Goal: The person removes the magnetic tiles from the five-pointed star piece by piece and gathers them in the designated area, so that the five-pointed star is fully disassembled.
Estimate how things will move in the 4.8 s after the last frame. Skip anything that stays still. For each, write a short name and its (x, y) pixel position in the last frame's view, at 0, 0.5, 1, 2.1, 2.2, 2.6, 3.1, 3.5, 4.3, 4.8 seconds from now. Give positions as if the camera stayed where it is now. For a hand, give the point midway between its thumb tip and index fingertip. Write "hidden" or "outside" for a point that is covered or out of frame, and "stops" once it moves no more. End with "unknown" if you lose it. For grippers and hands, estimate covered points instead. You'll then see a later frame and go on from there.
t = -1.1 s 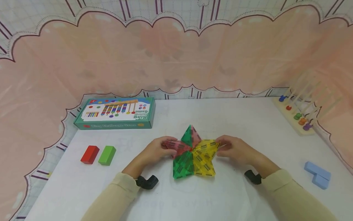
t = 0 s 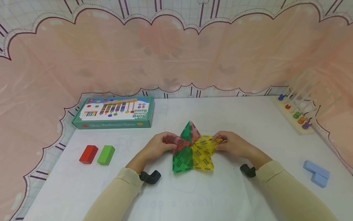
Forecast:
yellow triangular magnetic tile: (210, 145) (219, 146) (233, 144) (248, 130) (249, 129) (255, 125) (256, 125) (254, 125) (259, 123) (261, 123)
right hand: (210, 144) (219, 143) (232, 134) (245, 125) (246, 125) (251, 120) (251, 120) (250, 122) (257, 120) (227, 129)

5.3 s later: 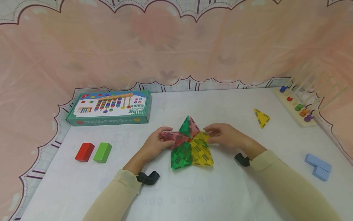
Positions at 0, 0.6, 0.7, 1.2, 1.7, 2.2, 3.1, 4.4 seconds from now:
yellow triangular magnetic tile: (202, 137) (201, 136) (201, 136) (203, 136) (216, 134) (222, 132) (233, 127) (248, 119)
right hand: (201, 135) (196, 136) (196, 137) (198, 138) (211, 132) (220, 124) (231, 125) (246, 118)

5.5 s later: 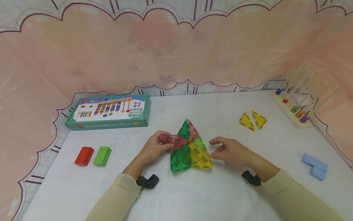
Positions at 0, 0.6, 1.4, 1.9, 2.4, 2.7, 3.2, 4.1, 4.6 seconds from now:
yellow triangular magnetic tile: (202, 155) (202, 154) (202, 154) (204, 155) (211, 155) (221, 158) (253, 148) (269, 137) (272, 135)
right hand: (205, 150) (198, 152) (199, 152) (200, 154) (206, 153) (217, 157) (250, 146) (265, 135) (267, 135)

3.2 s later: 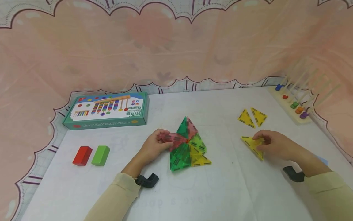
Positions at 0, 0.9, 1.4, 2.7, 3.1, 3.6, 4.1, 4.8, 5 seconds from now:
yellow triangular magnetic tile: (253, 146) (269, 135) (272, 133) (276, 130) stops
yellow triangular magnetic tile: (197, 158) (197, 158) (197, 158) (197, 158) (197, 159) (198, 168) (232, 148) (265, 142) (265, 142)
right hand: (250, 144) (265, 132) (267, 132) (213, 149) (197, 161) (199, 165) (229, 147) (262, 140) (264, 140)

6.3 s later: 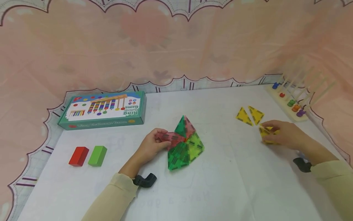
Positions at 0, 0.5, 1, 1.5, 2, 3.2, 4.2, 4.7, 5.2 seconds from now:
right hand: (257, 131) (257, 123) (259, 136) (259, 135) (225, 135) (186, 124) (184, 127) (183, 126) (185, 124)

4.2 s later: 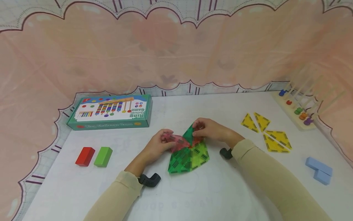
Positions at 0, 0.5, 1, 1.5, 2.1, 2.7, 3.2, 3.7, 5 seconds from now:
pink triangular magnetic tile: (197, 132) (197, 132) (199, 132) (202, 130) (235, 131) (235, 131) (243, 133) (251, 136) (252, 137)
right hand: (189, 131) (188, 130) (190, 128) (197, 119) (222, 124) (230, 133) (241, 139) (249, 140) (188, 134)

